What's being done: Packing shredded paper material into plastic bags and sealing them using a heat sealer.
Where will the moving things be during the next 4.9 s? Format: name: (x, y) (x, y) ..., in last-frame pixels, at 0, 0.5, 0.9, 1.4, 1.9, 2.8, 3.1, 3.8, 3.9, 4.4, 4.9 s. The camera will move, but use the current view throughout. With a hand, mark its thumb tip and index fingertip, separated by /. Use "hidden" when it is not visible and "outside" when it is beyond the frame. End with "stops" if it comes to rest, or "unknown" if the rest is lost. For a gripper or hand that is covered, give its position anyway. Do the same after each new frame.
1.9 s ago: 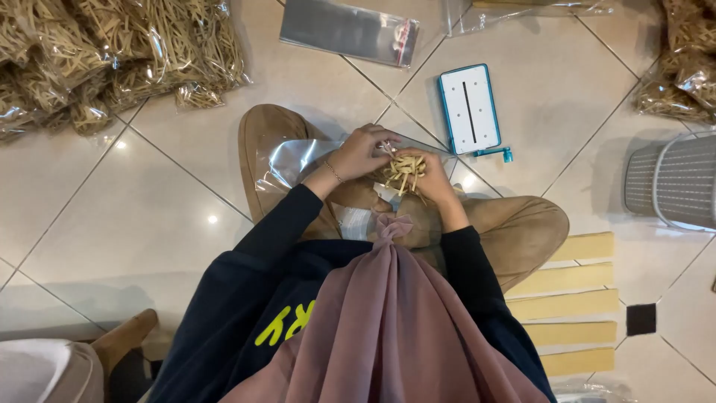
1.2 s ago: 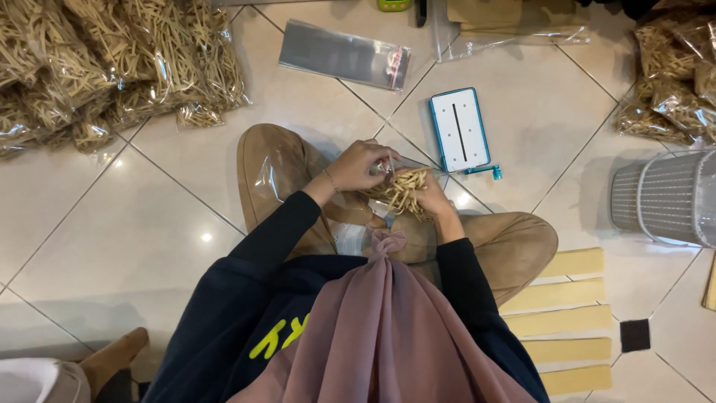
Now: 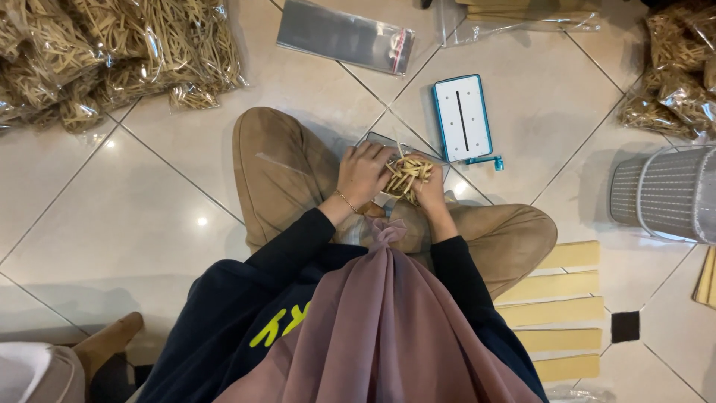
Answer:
clear plastic bag: (375, 151) (386, 165) (391, 165) (392, 159) (390, 151) (381, 136) (369, 136) (354, 131) (350, 126) (346, 127) (355, 130)
large bunch of shredded brown paper: (407, 176) (405, 171) (409, 171) (403, 169) (402, 180) (398, 178) (400, 172) (386, 166) (388, 168) (384, 163) (391, 160)
left hand: (390, 170)/(395, 153) (390, 166)/(398, 161) (392, 171)/(400, 160) (387, 165)/(398, 151) (395, 175)/(407, 168) (386, 152)/(375, 137) (411, 173)/(398, 146) (391, 146)/(379, 135) (393, 147)/(379, 136) (398, 151)/(383, 139) (402, 153)/(381, 136)
right hand: (396, 174)/(400, 157) (401, 173)/(409, 151) (402, 172)/(409, 151) (402, 161)/(411, 145) (399, 167)/(409, 163) (393, 167)/(407, 158) (395, 163)/(420, 153) (398, 164)/(395, 155) (397, 165)/(399, 157) (401, 160)/(401, 152) (405, 164)/(413, 156)

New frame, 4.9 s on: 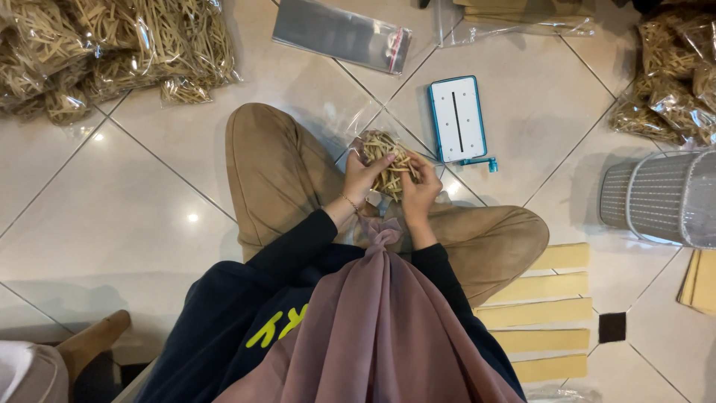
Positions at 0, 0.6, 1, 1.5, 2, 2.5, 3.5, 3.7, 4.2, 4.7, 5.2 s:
clear plastic bag: (350, 130) (348, 128) (356, 132) (357, 130) (370, 141) (346, 128) (347, 126) (349, 122) (360, 132) (358, 130) (356, 127)
large bunch of shredded brown paper: (386, 160) (373, 150) (373, 149) (380, 150) (389, 161) (392, 163) (390, 167) (391, 167) (388, 163) (379, 145) (378, 139)
left hand: (397, 154)/(377, 136) (388, 138)/(374, 133) (384, 130)/(367, 128) (396, 146)/(365, 126) (389, 159)/(387, 144) (321, 92)/(312, 77) (296, 65)/(285, 48) (291, 58)/(290, 58) (395, 156)/(382, 139) (398, 146)/(383, 137) (404, 139)/(385, 132)
right hand: (400, 165)/(408, 157) (388, 164)/(382, 152) (365, 180)/(387, 159) (394, 169)/(400, 161) (402, 171)/(410, 164) (414, 177)/(414, 165) (408, 173)/(413, 167) (405, 172)/(412, 167) (396, 165)/(407, 167) (400, 162)/(405, 152) (399, 167)/(404, 159)

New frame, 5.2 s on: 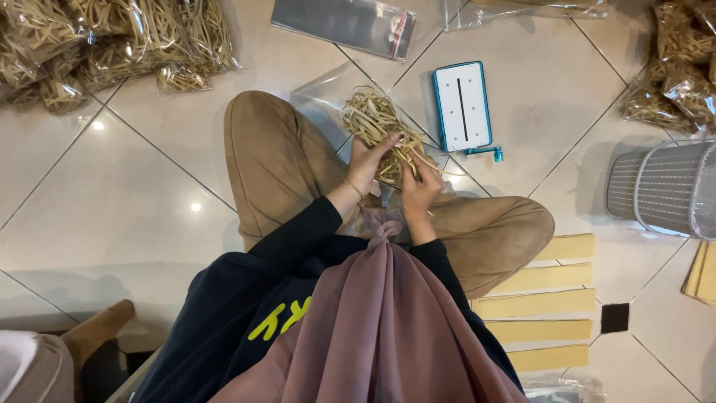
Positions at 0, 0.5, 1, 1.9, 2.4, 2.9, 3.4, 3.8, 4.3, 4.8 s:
clear plastic bag: (358, 118) (349, 119) (340, 120) (362, 109) (368, 111) (364, 117) (372, 117) (371, 115) (361, 108) (348, 100)
large bunch of shredded brown paper: (380, 130) (377, 131) (368, 126) (379, 123) (390, 141) (388, 146) (397, 146) (398, 144) (384, 133) (365, 114)
left hand: (407, 130)/(388, 122) (404, 137)/(388, 125) (398, 133)/(382, 126) (415, 161)/(397, 136) (304, 49)/(306, 45) (318, 48)/(316, 44) (313, 56)/(310, 45) (292, 51)/(283, 24) (401, 131)/(377, 115) (394, 110)/(365, 103)
right hand: (402, 159)/(408, 151) (398, 154)/(412, 145) (393, 157)/(399, 138) (401, 148)/(442, 131) (416, 155)/(423, 141) (412, 157)/(420, 143) (424, 152)/(430, 141) (425, 152)/(431, 140) (406, 147)/(422, 137) (397, 161)/(425, 122)

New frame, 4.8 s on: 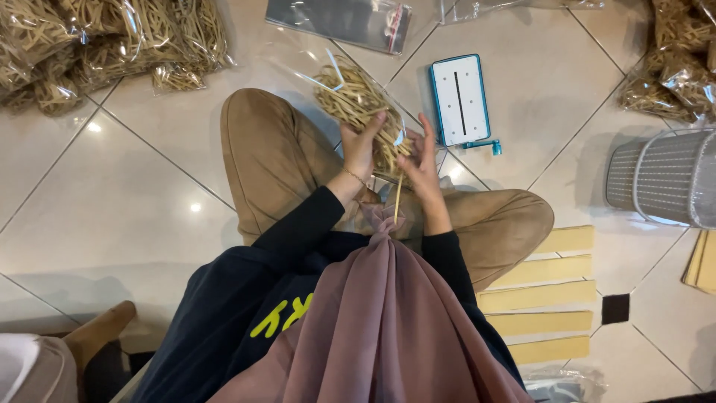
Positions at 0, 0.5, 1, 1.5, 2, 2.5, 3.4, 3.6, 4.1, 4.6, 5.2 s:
clear plastic bag: (343, 95) (340, 94) (344, 94) (344, 90) (356, 105) (380, 119) (351, 89) (350, 90) (366, 82) (346, 92) (326, 88)
large bunch of shredded brown paper: (360, 110) (361, 108) (360, 104) (355, 97) (365, 109) (388, 125) (354, 93) (355, 93) (363, 77) (335, 84) (315, 83)
left hand: (389, 105)/(360, 98) (385, 99)/(354, 89) (404, 128)/(378, 100) (408, 132)/(386, 101) (410, 137)/(406, 112) (321, 76)/(325, 84) (364, 87)/(363, 87) (359, 90)/(356, 89) (409, 118)/(386, 96) (367, 99)/(362, 92) (350, 94)/(340, 92)
right hand: (393, 155)/(422, 116) (404, 154)/(424, 142) (410, 146)/(406, 133) (421, 149)/(411, 127) (427, 133)/(417, 125) (446, 147)/(436, 140) (398, 162)/(398, 143) (407, 156)/(407, 144) (416, 150)/(408, 126) (396, 152)/(404, 124) (410, 138)/(406, 131)

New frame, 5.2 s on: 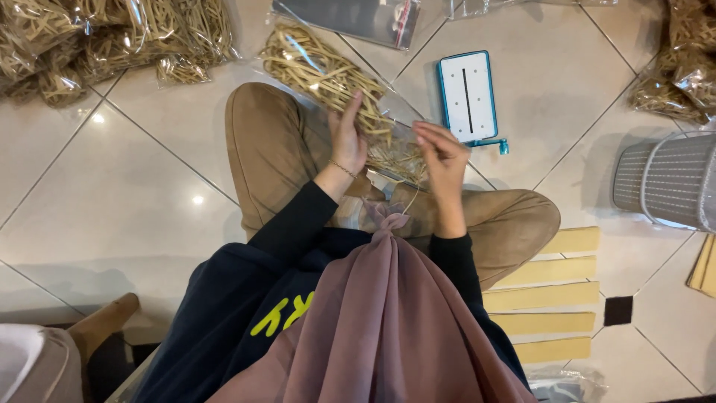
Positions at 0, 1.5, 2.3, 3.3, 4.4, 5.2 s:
clear plastic bag: (333, 84) (296, 89) (293, 91) (291, 98) (309, 106) (296, 104)
large bunch of shredded brown paper: (322, 78) (292, 87) (288, 88) (285, 94) (303, 101) (291, 102)
small bunch of shredded brown paper: (397, 163) (397, 163) (386, 149) (382, 152) (380, 163) (374, 154)
left hand: (357, 90)/(347, 88) (325, 101)/(312, 98) (312, 94)/(309, 92) (309, 100)/(308, 99) (321, 115)/(323, 111) (312, 113)/(313, 112)
right hand: (418, 136)/(413, 130) (379, 204)/(380, 206) (390, 151)/(389, 140) (389, 165)/(389, 164) (383, 169)/(396, 178) (376, 161)/(390, 171)

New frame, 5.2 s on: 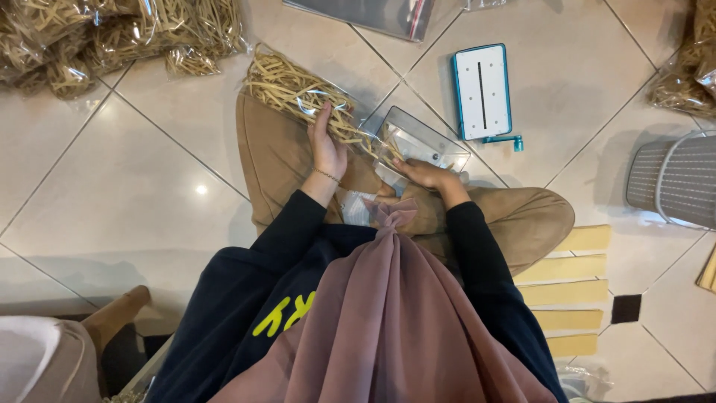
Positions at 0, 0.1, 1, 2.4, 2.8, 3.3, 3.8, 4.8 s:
clear plastic bag: (308, 96) (305, 97) (314, 158) (355, 139) (338, 144) (339, 82) (347, 85) (364, 94)
large bunch of shredded brown paper: (302, 94) (300, 95) (312, 152) (357, 132) (340, 127) (336, 77) (342, 78) (356, 87)
small bunch of shredded brown paper: (393, 151) (392, 152) (392, 153) (428, 141) (416, 141) (420, 140) (409, 139) (410, 131)
left hand: (325, 107)/(326, 105) (324, 107)/(324, 106) (335, 175)/(309, 184) (412, 171)/(406, 155) (351, 161)/(322, 114) (348, 62)/(313, 73) (364, 81)/(324, 90) (400, 113)/(369, 105)
right hand: (390, 156)/(402, 166) (385, 159)/(398, 168) (390, 178)/(399, 161) (419, 131)/(424, 136) (404, 140)/(415, 141) (423, 142)/(416, 137) (402, 143)/(409, 129) (414, 129)/(414, 129)

